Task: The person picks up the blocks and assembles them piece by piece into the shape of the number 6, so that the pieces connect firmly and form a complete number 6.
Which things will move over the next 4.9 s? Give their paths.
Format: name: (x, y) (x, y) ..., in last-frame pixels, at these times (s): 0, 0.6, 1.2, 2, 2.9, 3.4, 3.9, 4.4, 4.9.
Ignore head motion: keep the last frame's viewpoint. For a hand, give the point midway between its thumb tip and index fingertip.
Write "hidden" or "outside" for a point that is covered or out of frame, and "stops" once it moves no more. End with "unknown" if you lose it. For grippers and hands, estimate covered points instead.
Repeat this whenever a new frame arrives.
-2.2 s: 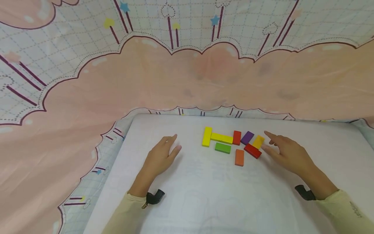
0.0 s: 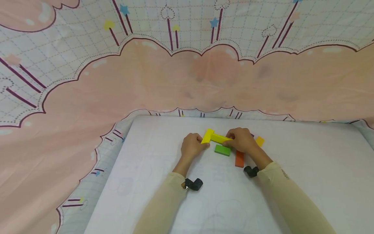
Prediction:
long yellow block: (207, 137) (206, 140) (195, 144) (192, 150) (195, 152) stops
long yellow block: (221, 139) (219, 135) (210, 137) (207, 130) (205, 130) (204, 132) stops
green block: (223, 150) (223, 150) (225, 148) (229, 146) (230, 142) stops
left hand: (201, 144) (199, 141) (192, 147) (190, 144) (192, 147) (190, 146) (189, 151) (189, 152) unknown
right hand: (220, 141) (216, 139) (203, 139) (204, 126) (202, 125) (201, 127) (200, 129) stops

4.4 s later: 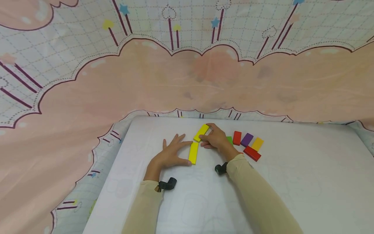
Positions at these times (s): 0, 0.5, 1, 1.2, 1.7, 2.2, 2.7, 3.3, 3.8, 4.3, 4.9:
right hand: (198, 130) (198, 131) (198, 131) (198, 131) (198, 131) (198, 131) (198, 131) (197, 132) (202, 129) (212, 132) (221, 143)

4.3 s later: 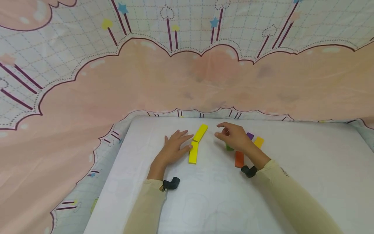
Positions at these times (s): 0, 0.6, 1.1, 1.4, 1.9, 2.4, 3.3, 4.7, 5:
green block: (229, 146) (229, 144) (228, 144) (229, 144) (224, 148) (215, 154) (205, 163) stops
right hand: (212, 131) (222, 141) (223, 143) (223, 144) (219, 144) (213, 149) (203, 159) (203, 163) (203, 163)

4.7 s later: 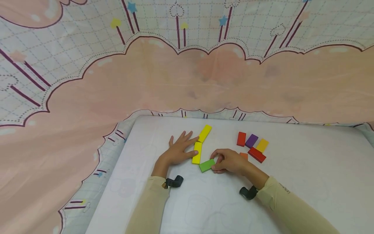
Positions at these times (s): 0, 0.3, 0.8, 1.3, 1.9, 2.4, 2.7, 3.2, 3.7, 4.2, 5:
orange block: (244, 157) (244, 157) (244, 157) (244, 157) (244, 157) (244, 157) (244, 157) (245, 157) (245, 158) (243, 161) (236, 164)
right hand: (206, 163) (207, 163) (207, 163) (208, 162) (208, 162) (216, 156) (227, 152) (239, 156) (240, 160) (238, 162) (229, 162)

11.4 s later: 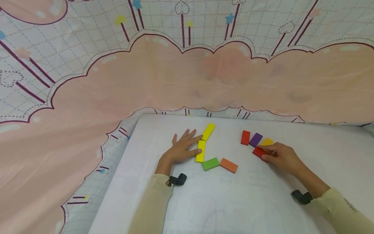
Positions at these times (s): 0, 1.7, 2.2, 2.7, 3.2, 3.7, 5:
red block: (261, 153) (256, 171) (248, 179) (244, 181) (242, 181) stops
right hand: (256, 153) (248, 166) (243, 172) (239, 175) (235, 175) (238, 179) (236, 181)

